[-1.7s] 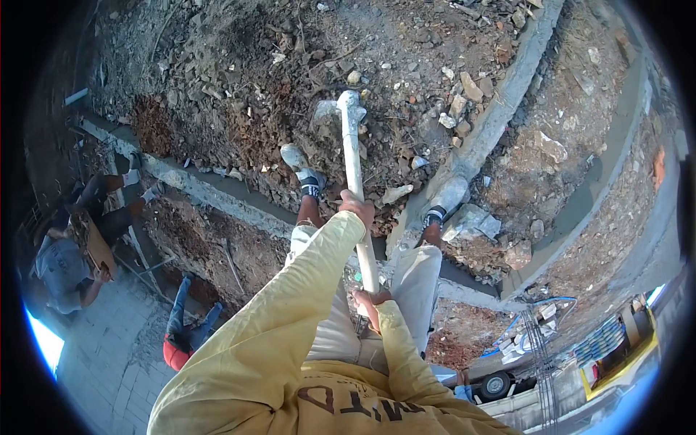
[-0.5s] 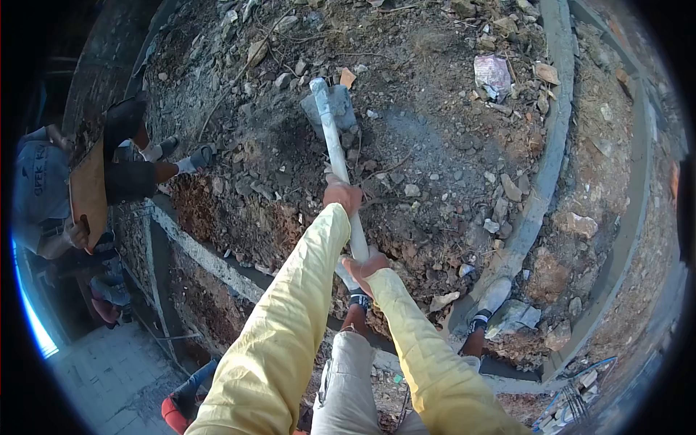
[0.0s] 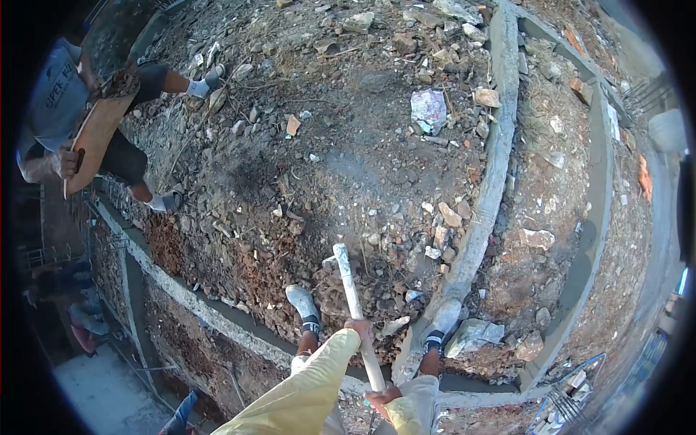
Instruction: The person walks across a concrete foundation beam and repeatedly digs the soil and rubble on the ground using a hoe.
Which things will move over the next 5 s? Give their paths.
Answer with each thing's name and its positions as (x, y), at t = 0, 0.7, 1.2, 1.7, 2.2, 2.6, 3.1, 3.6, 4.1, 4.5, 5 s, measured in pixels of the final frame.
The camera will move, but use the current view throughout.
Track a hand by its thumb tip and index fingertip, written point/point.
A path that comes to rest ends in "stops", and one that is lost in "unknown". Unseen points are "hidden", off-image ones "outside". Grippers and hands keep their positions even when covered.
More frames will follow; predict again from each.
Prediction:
hoe with pale wooden handle: (352, 299) (355, 289) (354, 293) (364, 322) (368, 292) (343, 336) (347, 305) (366, 367) (358, 358) (325, 317) (328, 319)
left hand: (372, 322)/(370, 326) (376, 338)/(369, 335) (370, 325)/(369, 328) (381, 358)/(379, 360) (385, 335)/(371, 331) (352, 377)/(349, 377) (350, 346)/(341, 336) (362, 393)/(356, 391) (352, 393)/(347, 389) (308, 340)/(305, 338) (301, 347)/(297, 348)
right hand: (364, 390)/(370, 391) (386, 415)/(379, 410) (365, 400)/(371, 391) (387, 433)/(377, 425) (380, 389)/(386, 382) (323, 414)/(334, 408) (321, 391)/(332, 383) outside/(354, 431) outside (314, 411)/(328, 402) outside

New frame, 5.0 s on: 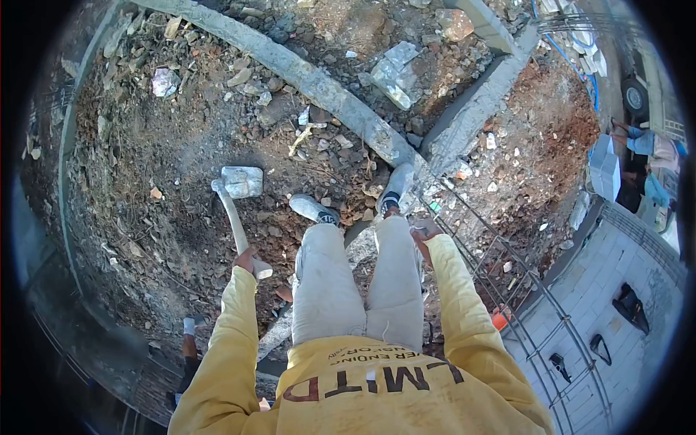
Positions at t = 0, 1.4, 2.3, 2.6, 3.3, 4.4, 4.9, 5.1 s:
hoe with pale wooden handle: (233, 215) (223, 208) (208, 227) (205, 228) (194, 210) (180, 263) (226, 258) (254, 255)
left hand: (252, 247)/(254, 251) (226, 232)/(228, 237) (238, 258)/(239, 263) (239, 251)/(244, 255) (222, 231)/(236, 221) (198, 262)/(194, 266) (250, 253)/(247, 259) (279, 251)/(275, 257)
right hand: (412, 233)/(415, 225) (418, 292)/(416, 294) (422, 244)/(423, 246) (378, 185)/(388, 189) (221, 218)/(235, 217) (234, 282)/(232, 269) (292, 294)/(294, 278) (319, 298)/(323, 282)

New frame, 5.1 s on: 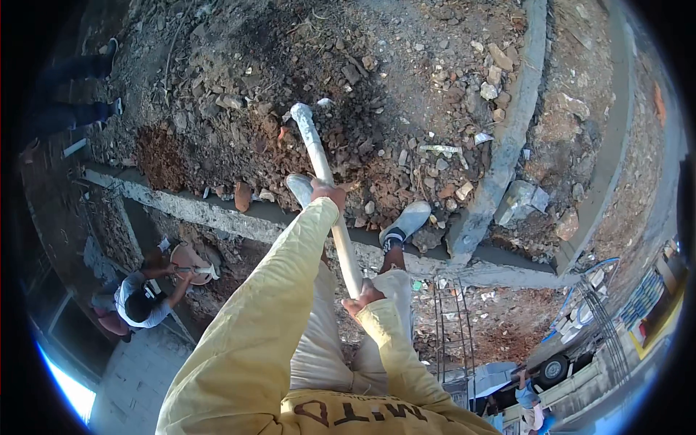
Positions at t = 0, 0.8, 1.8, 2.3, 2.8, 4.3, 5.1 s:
hoe with pale wooden handle: (320, 163) (315, 76) (382, 162) (218, 77) (224, 157) (314, 183) (235, 136)
left hand: (339, 191)/(322, 186) (341, 115)/(319, 113) (395, 222)/(386, 216) (240, 104)/(222, 97) (247, 180)/(235, 179) (341, 212)/(327, 207) (279, 173)/(265, 171)
right hand: (347, 301)/(364, 288) (357, 202)/(368, 187) (372, 302)/(387, 290) (236, 179)/(250, 172) (257, 275)/(265, 261) (349, 299)/(364, 287) (293, 241)/(308, 223)

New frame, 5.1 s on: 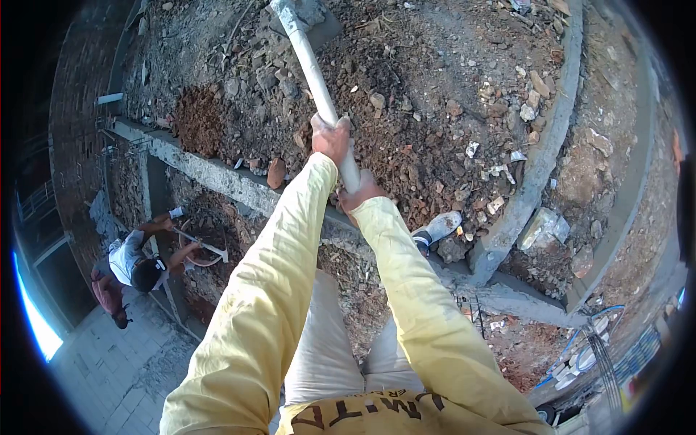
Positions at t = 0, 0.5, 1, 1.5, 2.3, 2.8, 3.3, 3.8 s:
hoe with pale wooden handle: (314, 78) (393, 155) (383, 206) (451, 189) (471, 199) (448, 173) (421, 135) outside
left hand: (347, 123)/(331, 121) (400, 182)/(386, 173) (400, 231)/(393, 231) (457, 214)/(456, 219) (491, 244)/(484, 242) (461, 216)/(451, 218) (454, 191)/(446, 192) (281, 13)/(268, 14)
right hand: (343, 196)/(361, 183) (404, 283)/(419, 279) (423, 331)/(430, 321) (473, 299)/(485, 291) (484, 326)/(490, 316) (460, 288)/(471, 274) (447, 276)/(464, 261) (265, 56)/(278, 51)

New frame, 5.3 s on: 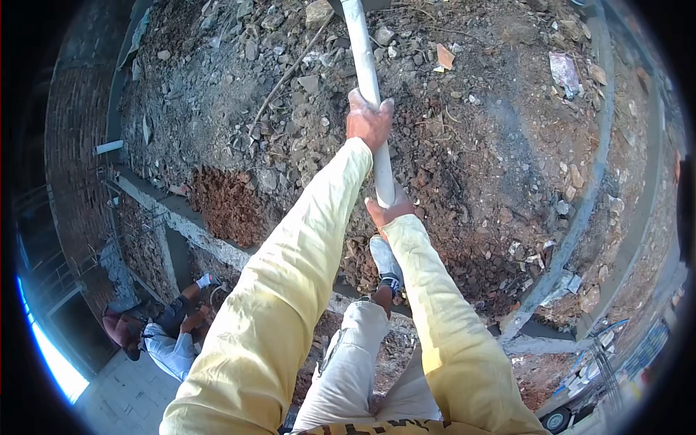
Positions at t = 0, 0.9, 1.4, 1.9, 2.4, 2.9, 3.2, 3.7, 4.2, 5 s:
hoe with pale wooden handle: (367, 74) (329, 197) (331, 191) (356, 93) (386, 223) (438, 253) (466, 227) (485, 335) (496, 366) (492, 375)
left hand: (389, 108)/(366, 102) (351, 229)/(333, 222) (361, 229)/(345, 223) (375, 132)/(355, 125) (404, 256)/(386, 247) (450, 293)/(441, 291) (456, 258)/(447, 253) (463, 345)/(458, 338) (479, 386)/(473, 380) (484, 379)/(480, 382)
right hand: (369, 201)/(384, 192) (352, 338)/(368, 323) (369, 335)/(383, 321) (352, 217)/(369, 208) (402, 359)/(419, 347) (423, 382)/(438, 371) (433, 333)/(439, 324) (457, 403)/(461, 394) (449, 424)/(455, 414) (461, 418)/(457, 417)

